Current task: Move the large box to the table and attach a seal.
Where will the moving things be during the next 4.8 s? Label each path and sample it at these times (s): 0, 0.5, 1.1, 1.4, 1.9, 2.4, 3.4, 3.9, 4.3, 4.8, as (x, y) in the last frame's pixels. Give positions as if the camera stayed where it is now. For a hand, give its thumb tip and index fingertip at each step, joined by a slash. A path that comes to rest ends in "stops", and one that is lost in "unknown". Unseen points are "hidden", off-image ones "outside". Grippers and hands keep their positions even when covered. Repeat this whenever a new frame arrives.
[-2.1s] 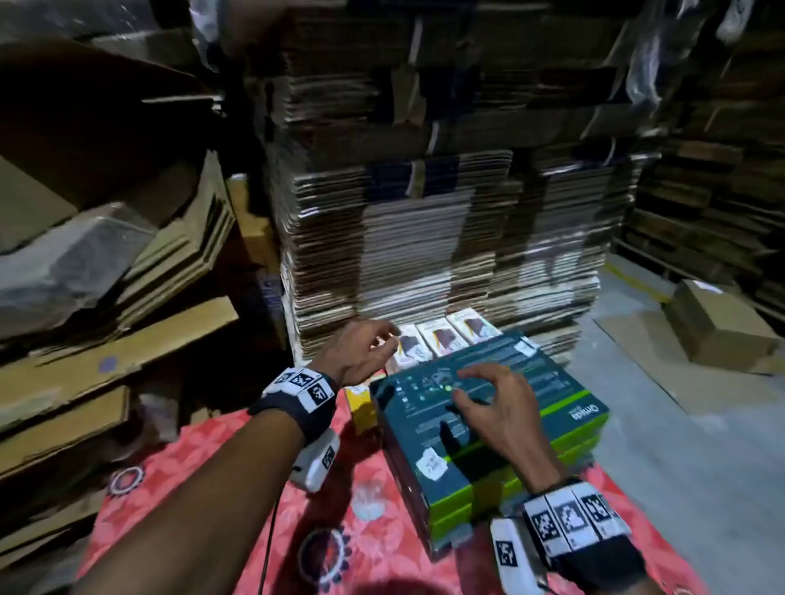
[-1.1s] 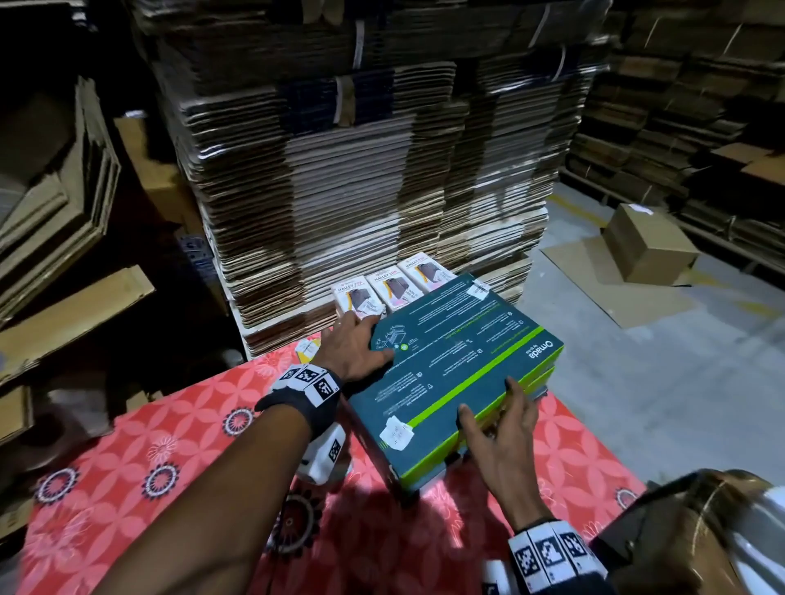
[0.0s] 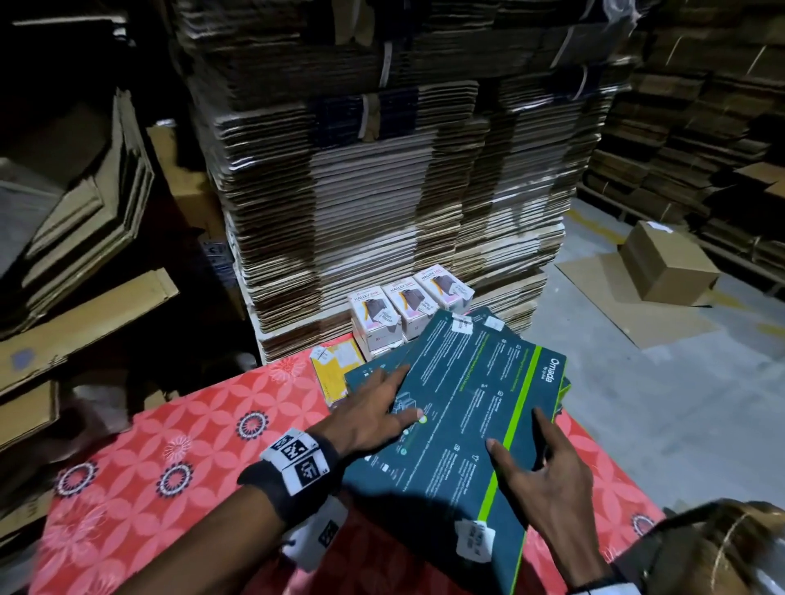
large teal and green Omada box: (457, 432) (409, 425) (266, 466) (258, 512) (279, 554) (286, 543) (295, 572) (292, 579) stops
white seal sticker: (475, 540) (453, 559) (345, 560) (344, 590) outside outside (358, 575) outside outside outside
left hand: (423, 409)/(408, 361) (365, 426)/(339, 363) (225, 489)/(177, 438) (222, 538)/(178, 497) (251, 585)/(210, 548) (251, 577)/(212, 541) outside/(241, 587) outside outside outside/(354, 589)
right hand: (490, 444)/(535, 407) (446, 442)/(489, 379) (312, 457)/(332, 380) (301, 496)/(316, 421) (315, 538)/(327, 465) (320, 528)/(322, 466) (326, 540)/(334, 498) (355, 569)/(350, 549) outside outside

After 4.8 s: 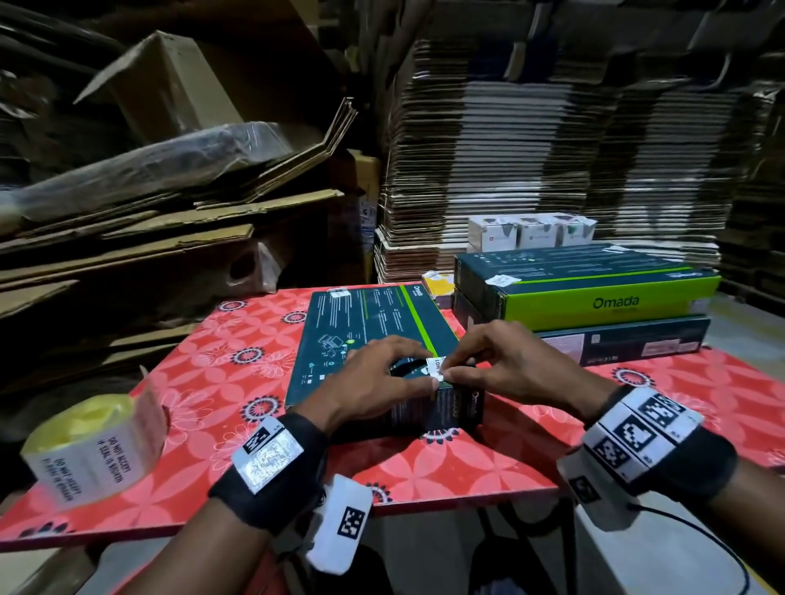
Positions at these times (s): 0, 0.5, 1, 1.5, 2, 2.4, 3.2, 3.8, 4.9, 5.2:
white seal sticker: (435, 367) (439, 368) (439, 369) (437, 368) (435, 365) (430, 366) (419, 337) (408, 341) stops
left hand: (443, 382)/(436, 359) (437, 395)/(429, 357) (434, 397)/(429, 361) (435, 395)/(430, 362) (435, 395)/(427, 359) (434, 395)/(424, 360) (416, 341)/(410, 342) (408, 346)/(403, 338) (398, 343)/(399, 344) (394, 340)/(399, 339)
right hand: (445, 377)/(444, 374) (462, 362)/(450, 368) (453, 377)/(446, 369) (447, 366)/(452, 371) (448, 359)/(442, 359) (433, 367)/(441, 368) (429, 335)/(430, 341) (404, 347)/(415, 354) (412, 343)/(416, 350) (415, 340)/(414, 349)

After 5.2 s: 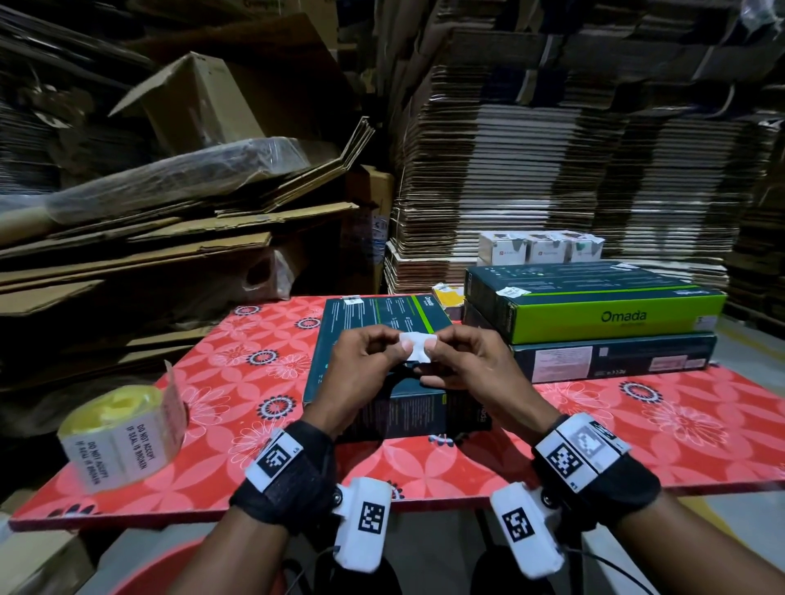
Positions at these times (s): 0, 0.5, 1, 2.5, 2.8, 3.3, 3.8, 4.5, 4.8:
white seal sticker: (417, 347) (420, 342) (425, 341) (429, 344) (424, 348) (431, 364) (432, 370) (432, 377) (432, 378)
left hand: (408, 344)/(413, 343) (398, 339)/(405, 338) (406, 343)/(408, 345) (437, 390)/(415, 344) (428, 395)/(417, 319) (429, 399)/(435, 362) (422, 395)/(431, 366) (422, 395)/(436, 363) (421, 396)/(438, 361)
right hand: (428, 344)/(428, 353) (440, 339)/(433, 345) (427, 344)/(423, 345) (444, 344)/(444, 342) (438, 355)/(437, 354) (435, 371)/(434, 365) (435, 373)/(435, 370) (440, 391)/(435, 386) (440, 393)/(436, 388)

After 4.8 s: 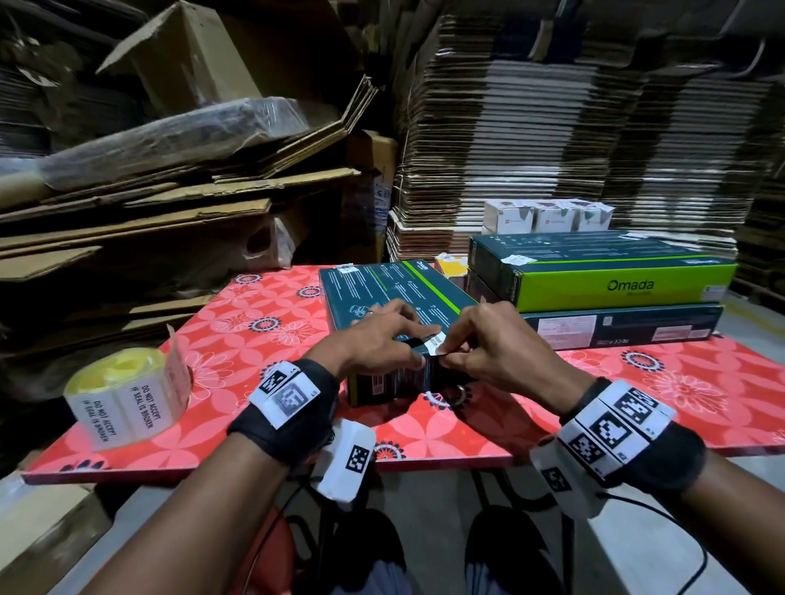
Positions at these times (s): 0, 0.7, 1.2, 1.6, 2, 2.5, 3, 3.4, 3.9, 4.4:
left hand: (424, 362)/(440, 328) (428, 371)/(439, 329) (431, 380)/(440, 331) (430, 382)/(437, 329) (430, 384)/(426, 321) (429, 386)/(423, 321) (430, 386)/(424, 319) (433, 380)/(427, 317) (433, 364)/(429, 299) (435, 364)/(426, 291)
right hand: (443, 359)/(438, 354) (442, 345)/(439, 345) (436, 357)/(436, 347) (455, 350)/(436, 341) (427, 359)/(438, 345) (455, 358)/(436, 344) (430, 370)/(443, 343) (462, 358)/(441, 339) stops

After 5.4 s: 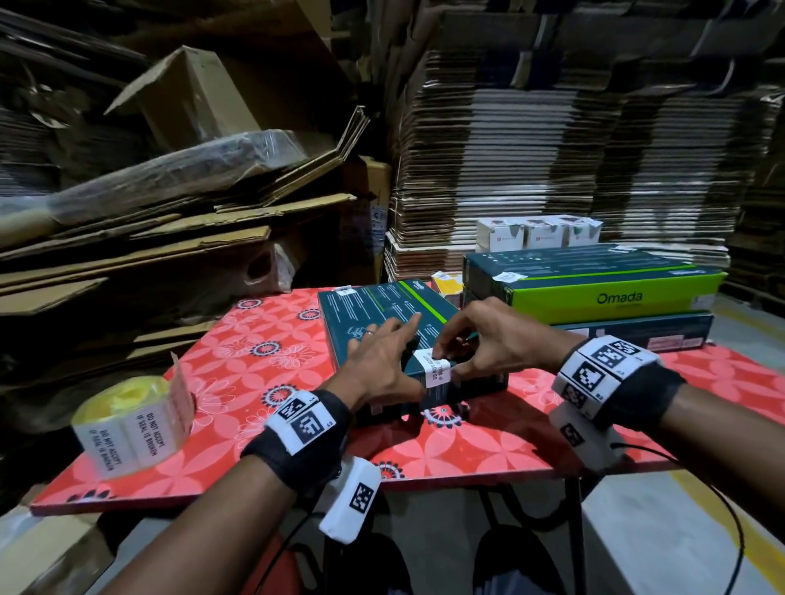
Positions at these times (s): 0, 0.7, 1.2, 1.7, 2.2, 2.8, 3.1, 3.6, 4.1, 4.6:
left hand: (424, 388)/(416, 309) (428, 386)/(412, 309) (431, 390)/(413, 310) (429, 392)/(403, 307) stops
right hand: (451, 372)/(437, 357) (454, 371)/(436, 358) (453, 375)/(436, 359) (425, 358)/(421, 363) (417, 340)/(411, 340) (425, 342)/(418, 347) (436, 336)/(441, 345) (432, 336)/(424, 340) (429, 370)/(431, 364) (460, 372)/(434, 356)

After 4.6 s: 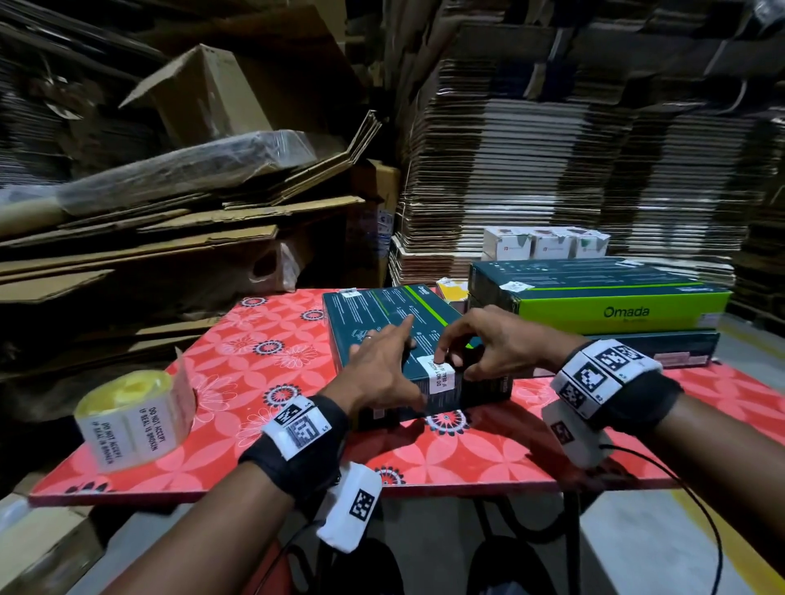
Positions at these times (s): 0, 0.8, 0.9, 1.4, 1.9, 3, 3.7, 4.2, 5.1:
left hand: (428, 402)/(410, 312) (437, 387)/(420, 338) (433, 388)/(420, 357) (431, 387)/(427, 356) (430, 388)/(406, 369) (426, 390)/(406, 371) stops
right hand: (465, 380)/(439, 363) (443, 355)/(441, 358) (440, 353)/(437, 353) (436, 340)/(438, 343) (439, 356)/(427, 359) (432, 344)/(429, 345) (440, 377)/(442, 357) (451, 391)/(445, 362) (458, 389)/(445, 359)

